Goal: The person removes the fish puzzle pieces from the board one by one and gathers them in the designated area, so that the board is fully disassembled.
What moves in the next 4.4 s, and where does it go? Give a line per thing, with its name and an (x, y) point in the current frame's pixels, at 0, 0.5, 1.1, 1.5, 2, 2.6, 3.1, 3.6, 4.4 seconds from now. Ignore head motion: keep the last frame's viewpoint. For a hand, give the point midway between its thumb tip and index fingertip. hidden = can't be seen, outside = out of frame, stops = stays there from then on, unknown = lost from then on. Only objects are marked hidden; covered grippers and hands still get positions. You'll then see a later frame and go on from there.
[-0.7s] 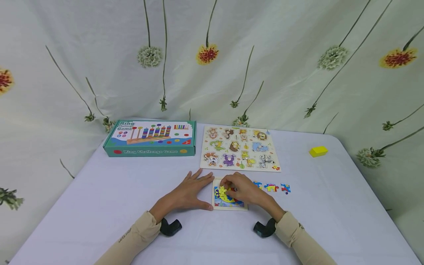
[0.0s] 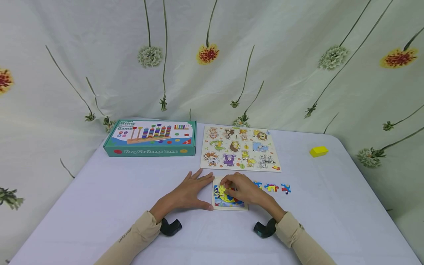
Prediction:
yellow jigsaw piece with fish eye: (220, 191) (224, 189) (231, 190) (236, 190) (239, 192) (244, 193) (248, 194) (254, 195) hidden
right hand: (215, 188) (219, 187) (227, 189) (230, 189) (234, 191) (239, 192) (244, 193) (250, 194) unknown

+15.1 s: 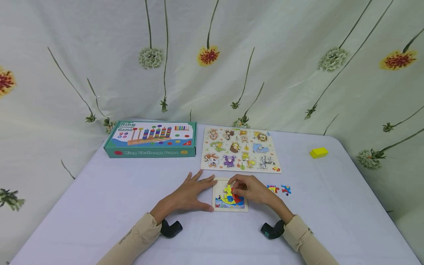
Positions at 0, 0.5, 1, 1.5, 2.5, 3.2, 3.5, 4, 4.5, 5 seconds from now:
yellow jigsaw piece with blue tab: (229, 193) (229, 193) (231, 193) (234, 193) (245, 193) (251, 194) (257, 195) (264, 196) (270, 196) (274, 199)
right hand: (222, 188) (221, 189) (223, 189) (227, 190) (237, 190) (244, 191) (249, 192) (257, 192) (263, 192) (267, 195)

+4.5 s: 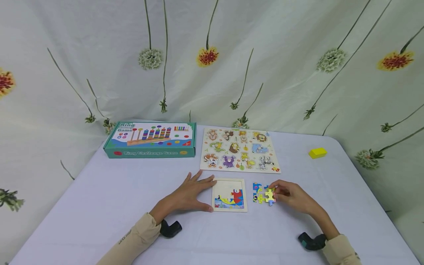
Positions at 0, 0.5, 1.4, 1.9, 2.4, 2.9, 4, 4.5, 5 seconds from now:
right hand: (262, 192) (266, 195) (266, 196) (266, 196) (265, 193) (252, 186) (228, 192) stops

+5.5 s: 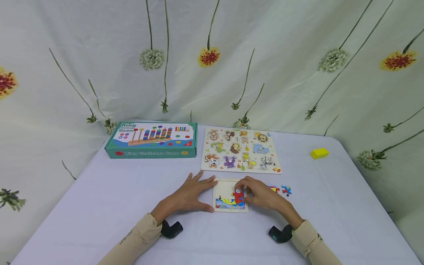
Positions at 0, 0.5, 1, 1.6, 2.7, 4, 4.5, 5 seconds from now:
red and blue jigsaw piece: (239, 196) (239, 196) (239, 195) (237, 193) (252, 191) (274, 193) (280, 196) (285, 198)
right hand: (229, 195) (229, 195) (230, 195) (230, 193) (246, 192) (266, 194) (273, 196) (278, 198)

